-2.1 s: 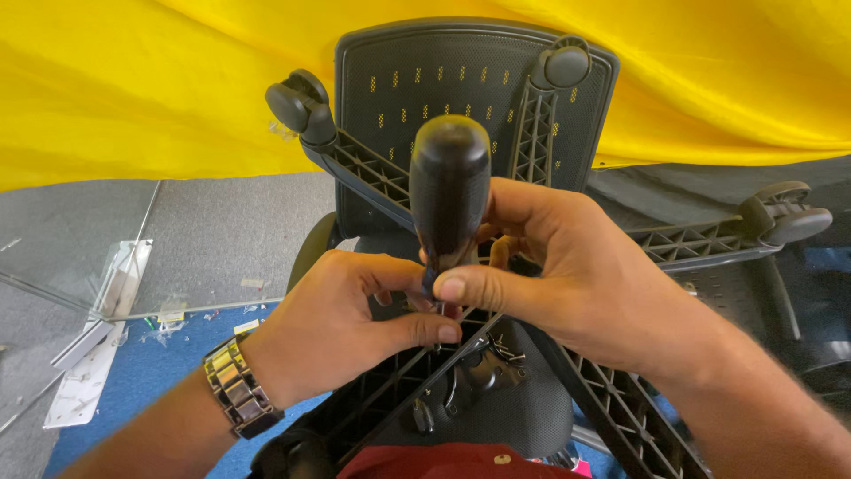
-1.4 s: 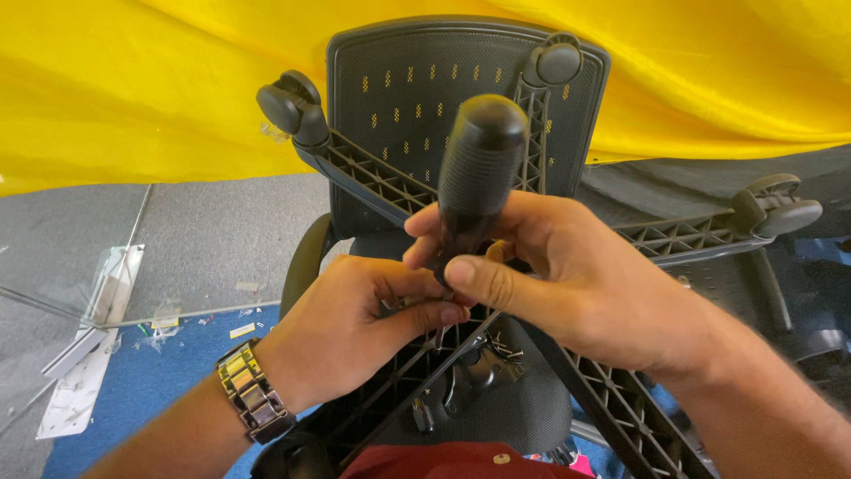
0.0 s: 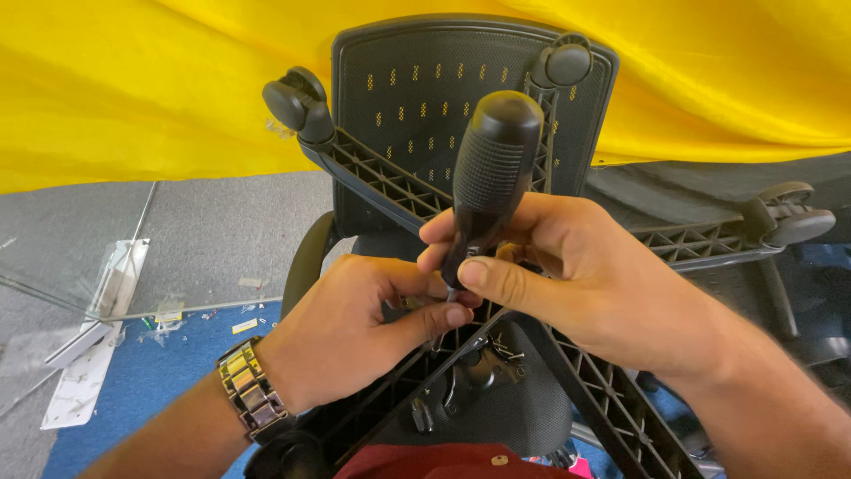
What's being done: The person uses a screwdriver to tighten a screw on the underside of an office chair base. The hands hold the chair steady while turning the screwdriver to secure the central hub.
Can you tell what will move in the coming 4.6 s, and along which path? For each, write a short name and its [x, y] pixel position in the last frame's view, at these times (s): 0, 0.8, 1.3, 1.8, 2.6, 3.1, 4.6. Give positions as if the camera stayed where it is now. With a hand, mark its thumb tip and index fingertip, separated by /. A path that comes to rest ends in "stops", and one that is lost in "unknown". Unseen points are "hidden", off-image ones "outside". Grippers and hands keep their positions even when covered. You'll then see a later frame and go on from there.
black-handled screwdriver: [477, 224] [470, 221] [472, 230] [452, 235] [461, 229] [472, 227] [485, 100]
left hand: [449, 323]/[444, 321] [449, 323]/[451, 311] [472, 329]/[465, 304] [446, 327]/[433, 312] [448, 327]/[441, 298] [450, 321]/[450, 308] [445, 206]/[443, 186]
right hand: [473, 274]/[438, 241] [473, 273]/[443, 248] [452, 290]/[442, 250] [448, 299]/[439, 245] [439, 293]/[447, 247] [435, 283]/[440, 239] [449, 138]/[443, 106]

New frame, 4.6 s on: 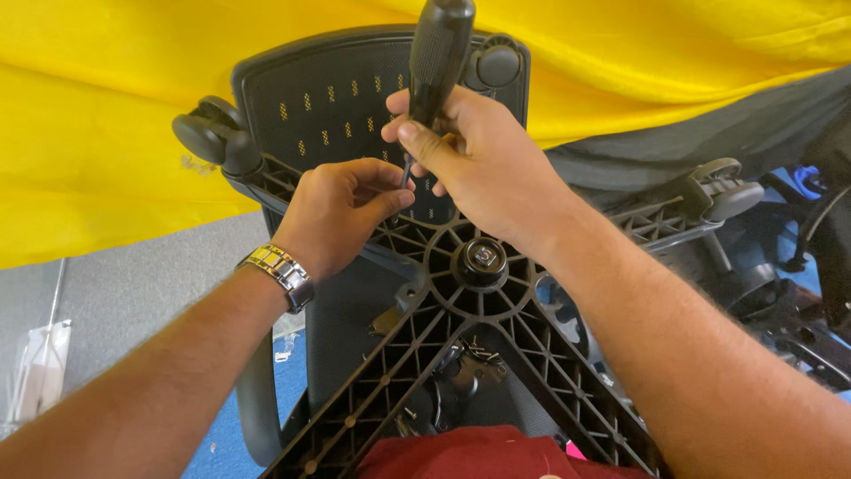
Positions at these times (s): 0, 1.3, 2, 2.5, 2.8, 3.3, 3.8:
black-handled screwdriver: [425, 104] [408, 105] [403, 108] [408, 112] [418, 103] [426, 101] [416, 97]
left hand: [408, 199]/[404, 184] [411, 215]/[404, 202] [409, 221]/[402, 206] [408, 222]/[391, 202] [408, 219]/[395, 205] [411, 219]/[403, 208] [414, 211]/[409, 203]
right hand: [401, 131]/[392, 110] [402, 141]/[395, 106] [397, 145]/[390, 120] [395, 149]/[400, 120] [405, 136]/[399, 118] [405, 135]/[402, 116] [412, 132]/[409, 114]

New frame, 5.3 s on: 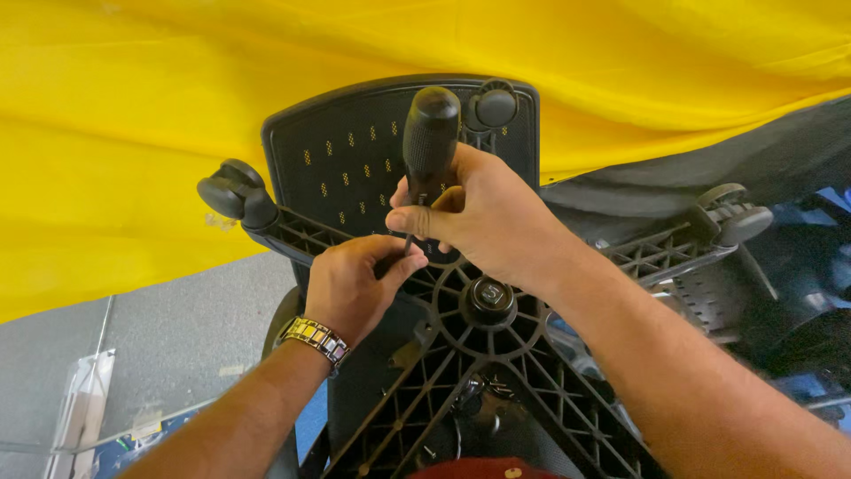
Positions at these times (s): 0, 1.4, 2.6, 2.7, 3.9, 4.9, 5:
black-handled screwdriver: [423, 181] [429, 169] [440, 162] [439, 160] [428, 172] [426, 166] [423, 163]
right hand: [397, 223]/[406, 199] [413, 211]/[414, 177] [408, 208]/[421, 184] [416, 209]/[417, 173] [399, 209]/[414, 160] [409, 213]/[396, 173] [406, 213]/[405, 175]

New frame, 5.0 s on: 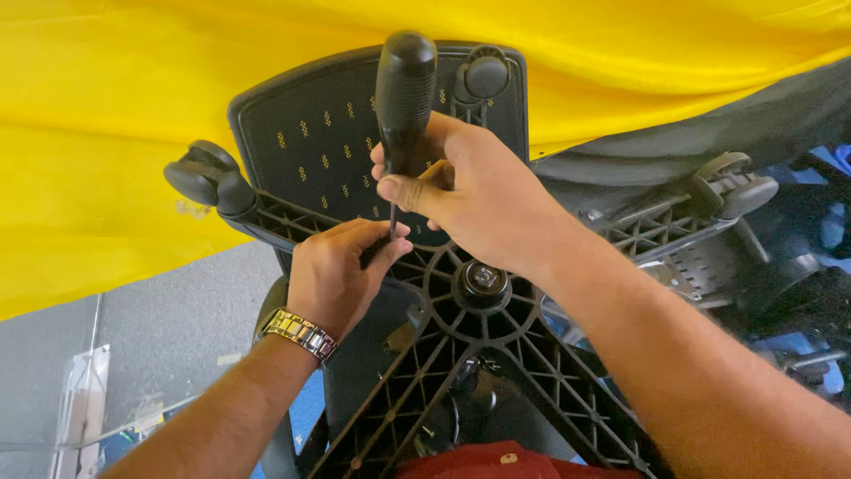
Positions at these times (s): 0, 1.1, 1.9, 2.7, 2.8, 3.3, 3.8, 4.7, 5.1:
black-handled screwdriver: [400, 138] [405, 139] [391, 137] [397, 137] [395, 139] [416, 147] stops
right hand: [383, 191]/[381, 152] [374, 195]/[381, 150] [378, 196]/[380, 158] [385, 190]/[367, 155] [383, 191]/[378, 159] [380, 195]/[391, 163] [383, 193]/[392, 164] [374, 196]/[395, 172] [378, 195]/[390, 173]

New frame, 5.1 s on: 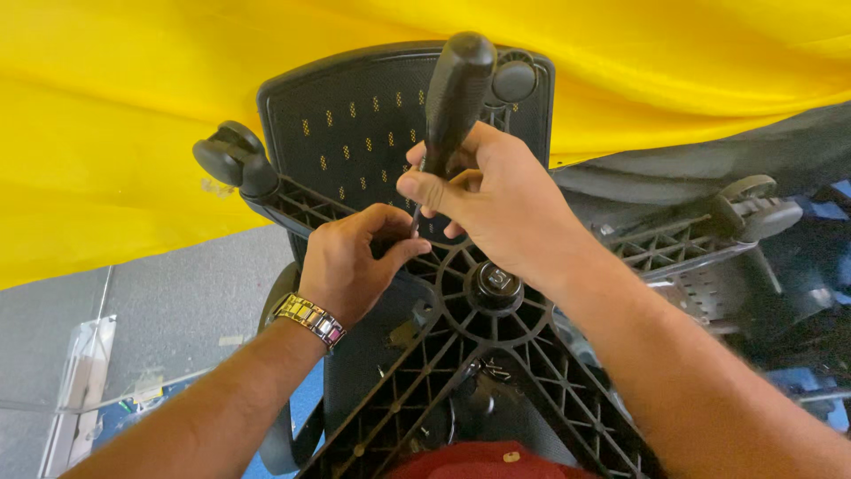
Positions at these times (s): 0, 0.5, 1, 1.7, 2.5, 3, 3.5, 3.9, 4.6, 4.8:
right hand: [406, 187]/[418, 166] [408, 176]/[431, 154] [402, 194]/[406, 156] [412, 183]/[418, 151] [399, 185]/[418, 158] [412, 184]/[410, 142] [410, 185]/[401, 159] [405, 198]/[403, 166] [416, 191]/[408, 151] [406, 196]/[408, 149]

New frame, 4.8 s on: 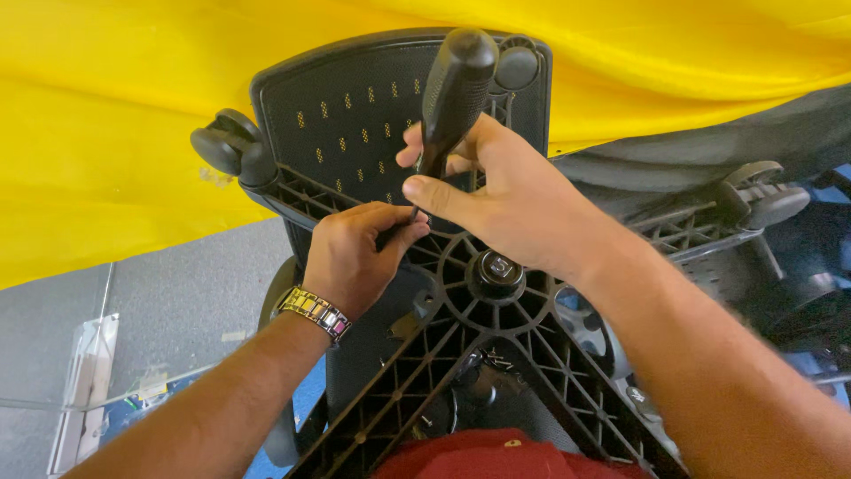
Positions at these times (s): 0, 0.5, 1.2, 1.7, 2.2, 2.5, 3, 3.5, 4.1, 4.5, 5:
black-handled screwdriver: [440, 136] [435, 139] [433, 134] [441, 134] [432, 139] [435, 146] [438, 154] [434, 141] [433, 148] stops
right hand: [409, 187]/[410, 140] [414, 194]/[398, 162] [419, 187]/[404, 156] [416, 187]/[418, 146] [410, 196]/[408, 145] [400, 194]/[413, 154] [407, 213]/[408, 163] [418, 194]/[402, 159] [393, 201]/[414, 158] [404, 199]/[423, 161] [405, 198]/[413, 156]

